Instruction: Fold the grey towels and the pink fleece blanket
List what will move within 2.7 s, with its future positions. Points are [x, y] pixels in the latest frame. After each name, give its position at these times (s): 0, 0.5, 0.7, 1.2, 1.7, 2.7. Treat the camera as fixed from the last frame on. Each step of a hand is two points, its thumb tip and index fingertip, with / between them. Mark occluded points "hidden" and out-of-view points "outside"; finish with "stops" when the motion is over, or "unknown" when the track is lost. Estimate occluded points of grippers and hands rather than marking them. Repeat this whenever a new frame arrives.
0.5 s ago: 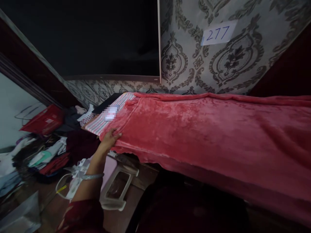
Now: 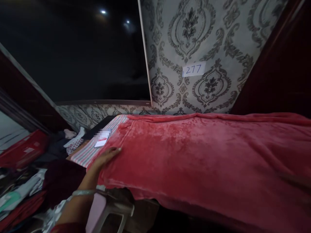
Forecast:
pink fleece blanket: [224, 159] [204, 150] [196, 145] [181, 141] [180, 139] [213, 159]
left hand: [122, 145]/[118, 149] [137, 126]/[135, 127] [136, 126]/[134, 128] [136, 128]/[134, 128] [136, 127]/[133, 127] [134, 121]/[133, 123]

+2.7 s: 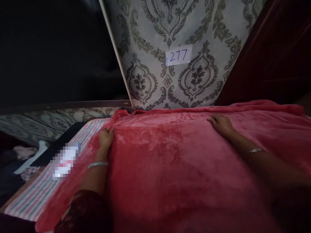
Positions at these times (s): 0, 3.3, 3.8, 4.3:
pink fleece blanket: [209, 162] [214, 158] [213, 163] [203, 155]
left hand: [112, 128]/[111, 130] [82, 191]/[80, 196] unknown

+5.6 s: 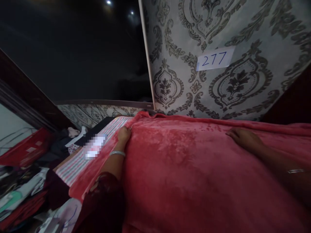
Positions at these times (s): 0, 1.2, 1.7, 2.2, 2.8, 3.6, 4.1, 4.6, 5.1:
pink fleece blanket: [224, 172] [234, 184] [262, 209] [253, 201] [244, 193] [256, 203] [248, 202] [268, 219] [265, 220]
left hand: [129, 128]/[127, 130] [107, 164]/[106, 167] [98, 167]/[96, 172] unknown

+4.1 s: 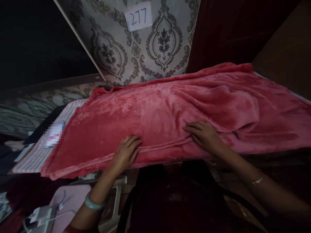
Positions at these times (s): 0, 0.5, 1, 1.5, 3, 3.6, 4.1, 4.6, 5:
pink fleece blanket: [168, 120] [171, 120] [168, 121] [166, 117] hidden [168, 107] [170, 105] [173, 105] [159, 111]
left hand: [138, 147]/[142, 141] [122, 153]/[123, 145] [114, 146]/[117, 145] [151, 102]/[146, 96] stops
right hand: [191, 132]/[183, 130] [192, 137]/[186, 134] [171, 135]/[168, 136] [157, 136]/[153, 124] unknown

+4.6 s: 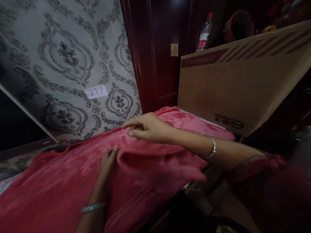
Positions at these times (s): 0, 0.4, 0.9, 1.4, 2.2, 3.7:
pink fleece blanket: [129, 162] [128, 160] [132, 158] [136, 157] [137, 156] [132, 161]
right hand: [131, 128]/[121, 124] [192, 135]/[188, 133] [200, 146]/[192, 141] [192, 130]/[193, 133] [178, 134]/[176, 132] [210, 134]/[206, 130]

